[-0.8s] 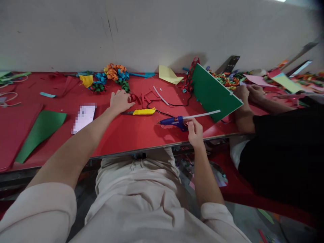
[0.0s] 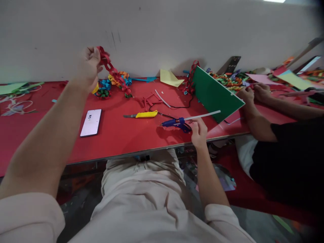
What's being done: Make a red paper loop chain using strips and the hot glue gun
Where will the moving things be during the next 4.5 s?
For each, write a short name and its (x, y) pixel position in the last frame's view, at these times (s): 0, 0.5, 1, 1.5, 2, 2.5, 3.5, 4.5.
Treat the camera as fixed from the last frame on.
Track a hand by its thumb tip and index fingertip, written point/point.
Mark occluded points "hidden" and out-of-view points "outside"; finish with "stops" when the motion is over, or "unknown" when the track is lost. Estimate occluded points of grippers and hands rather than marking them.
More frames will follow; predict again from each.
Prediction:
multicolored paper loop chain: (117, 76) (118, 95) (112, 95) (112, 95) (114, 104) stops
left hand: (99, 45)/(104, 50) (119, 72)/(119, 76) (111, 69)/(110, 66) (120, 109)/(122, 101) (125, 130)/(123, 124) (85, 134)/(90, 128) (80, 139)/(76, 136) (121, 132)/(119, 129)
right hand: (196, 122)/(189, 121) (103, 139)/(101, 133) (94, 143)/(92, 129) (118, 135)/(115, 135) (124, 123)/(121, 126) unknown

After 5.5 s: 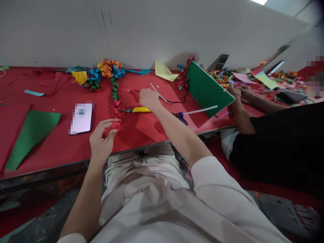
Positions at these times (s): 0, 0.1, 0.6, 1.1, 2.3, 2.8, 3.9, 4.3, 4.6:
multicolored paper loop chain: (115, 95) (114, 96) (119, 96) (119, 94) (118, 99) (121, 97) (117, 101) stops
blue hot glue gun: (180, 116) (180, 116) (180, 116) (180, 116) (180, 116) (180, 116) (161, 130) (157, 130) (157, 131)
red paper strip: hidden (139, 92) (139, 126) (140, 124) (135, 124) (135, 124) (130, 127) stops
left hand: (118, 128)/(118, 125) (120, 125)/(118, 122) (131, 124)/(124, 115) (134, 124)/(127, 118) (138, 126)/(135, 125) (138, 126)/(136, 124) (134, 129)/(133, 127) stops

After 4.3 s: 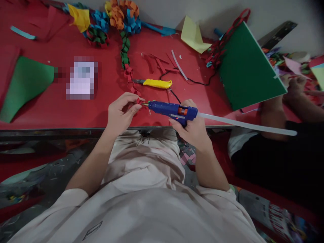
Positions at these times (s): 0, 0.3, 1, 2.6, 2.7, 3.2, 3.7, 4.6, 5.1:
multicolored paper loop chain: (126, 60) (126, 60) (125, 58) (130, 55) (131, 56) (129, 56) (127, 55) (129, 56) (129, 57)
blue hot glue gun: (173, 111) (174, 112) (173, 112) hidden (203, 100) stops
left hand: (144, 107)/(142, 103) (143, 106)/(142, 103) (144, 105)/(142, 104) (139, 100)/(138, 97) (140, 100)/(138, 97) (140, 102)/(140, 99) (140, 102)/(130, 90) (138, 105)/(145, 99) (142, 104)/(142, 102)

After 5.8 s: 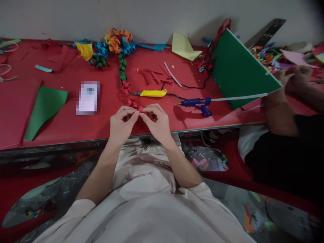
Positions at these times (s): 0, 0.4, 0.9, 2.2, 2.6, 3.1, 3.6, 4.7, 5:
red paper strip: (140, 109) (141, 109) (141, 109) (144, 115) (143, 116) (144, 115) (144, 116) (142, 110) (145, 111)
left hand: (139, 112)/(140, 114) (140, 113)/(139, 114) (139, 114)/(139, 115) (143, 118)/(143, 112) (101, 91)/(79, 81) (100, 91)/(78, 79) (139, 123)/(137, 104) (133, 113)/(138, 104) (134, 110)/(138, 100)
right hand: (141, 114)/(142, 113) (143, 113)/(142, 113) (142, 113)/(143, 113) (145, 115)/(149, 121) (143, 115)/(149, 120) (145, 115)/(150, 120) (141, 117)/(146, 119) (141, 112)/(143, 114) (145, 107)/(150, 115)

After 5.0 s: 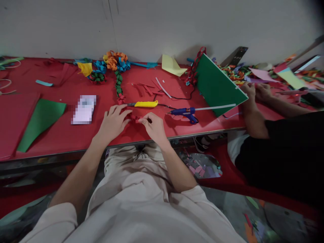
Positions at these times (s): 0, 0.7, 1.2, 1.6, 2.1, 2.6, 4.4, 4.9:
red paper strip: (139, 120) (153, 109) (147, 110) (147, 110) (147, 109) (148, 119) (147, 122) hidden
red paper strip: hidden (147, 89) (143, 120) (139, 128) (187, 129) (154, 125) (177, 141) (172, 133)
left hand: (128, 120)/(132, 111) (143, 92)/(145, 94) (135, 114)/(132, 117) (132, 127)/(131, 126) (147, 115)/(150, 102) (145, 121)/(146, 113) (165, 141)/(163, 141) (147, 130)/(143, 124)
right hand: (138, 117)/(143, 124) (154, 114)/(154, 107) (151, 124)/(147, 124) (147, 131)/(146, 126) (187, 128)/(183, 130) (150, 124)/(151, 123) unknown

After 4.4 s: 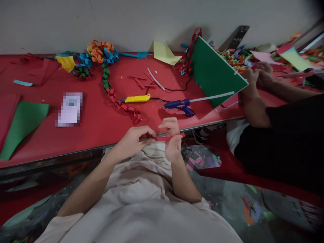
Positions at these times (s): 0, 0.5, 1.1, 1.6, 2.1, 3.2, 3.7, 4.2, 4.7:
multicolored paper loop chain: (106, 84) (106, 86) (105, 84) (105, 84) (106, 84) (106, 85) (100, 86) stops
blue hot glue gun: (179, 105) (179, 105) (179, 105) (179, 105) (179, 105) (179, 105) (177, 108) (159, 124) (159, 123)
red paper strip: (170, 136) (165, 129) (155, 121) (148, 119) (140, 116) (133, 117) (132, 118) (129, 118) (130, 120)
left hand: (157, 138)/(155, 138) (139, 126)/(135, 121) (143, 122)/(142, 115) (137, 117)/(136, 116) (139, 117)/(135, 112) (131, 116)/(130, 112) (131, 118)/(131, 114) (132, 120)/(132, 116) (134, 121)/(133, 117)

